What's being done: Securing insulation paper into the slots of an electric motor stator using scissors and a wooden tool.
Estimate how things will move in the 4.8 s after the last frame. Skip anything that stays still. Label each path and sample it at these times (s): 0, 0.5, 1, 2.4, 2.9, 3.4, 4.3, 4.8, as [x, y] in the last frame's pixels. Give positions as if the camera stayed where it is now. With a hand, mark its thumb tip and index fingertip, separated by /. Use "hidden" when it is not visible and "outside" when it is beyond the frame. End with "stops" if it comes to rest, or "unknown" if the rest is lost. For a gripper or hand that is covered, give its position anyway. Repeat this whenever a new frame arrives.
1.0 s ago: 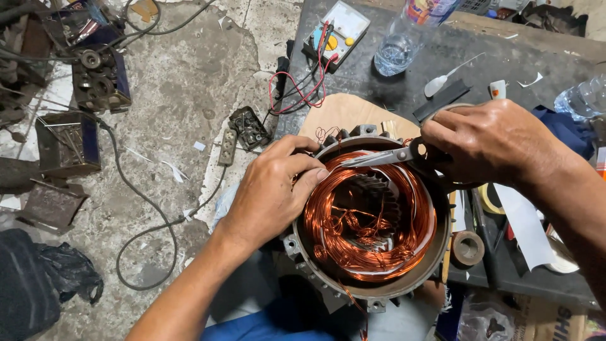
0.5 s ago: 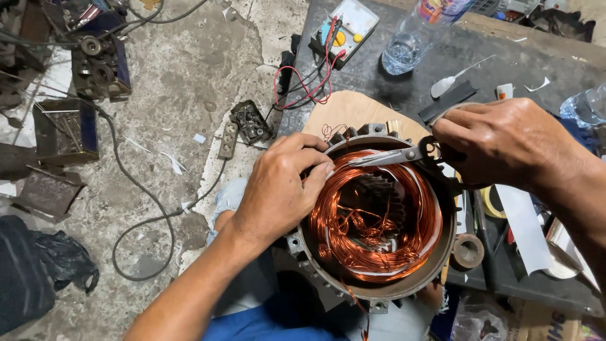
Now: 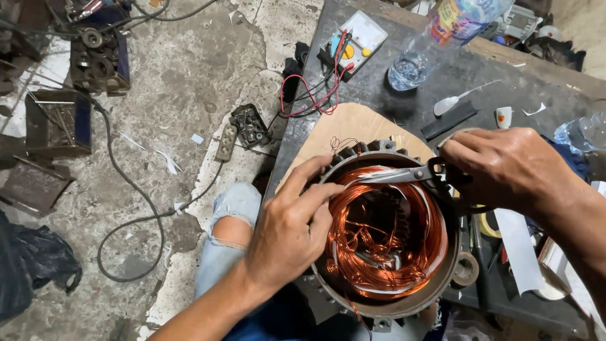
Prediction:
large metal scissors with dark handles: [426, 172] [429, 174] [422, 173] [413, 173] [415, 171] [413, 171] [405, 167] [397, 167]
left hand: [320, 202]/[340, 187] [327, 197]/[339, 182] [349, 184]/[351, 179] [383, 172]/[375, 171] [352, 186]/[351, 185] [346, 187]/[347, 186] [328, 201]/[333, 194] [326, 200]/[329, 194]
right hand: [456, 172]/[453, 154] [453, 161]/[457, 158] [454, 150]/[460, 157] [460, 164]/[448, 158] [450, 149]/[452, 156] [449, 150]/[450, 155] [430, 139]/[443, 143] [420, 139]/[425, 142]

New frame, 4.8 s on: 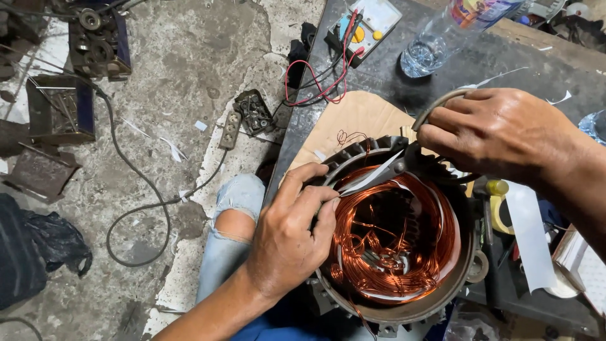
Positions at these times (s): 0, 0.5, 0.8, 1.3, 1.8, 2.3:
large metal scissors with dark handles: [407, 163] [410, 163] [406, 165] [405, 164] [401, 167] [397, 170]
left hand: [330, 200]/[333, 193] [318, 221]/[322, 215] [323, 223]/[325, 209] [318, 223]/[324, 208] [313, 226]/[323, 216] [311, 227]/[317, 224]
right hand: [433, 133]/[439, 136] [435, 137]/[435, 134] [426, 146]/[431, 138] [434, 140]/[431, 134] [438, 141]/[430, 133] [429, 133]/[430, 135]

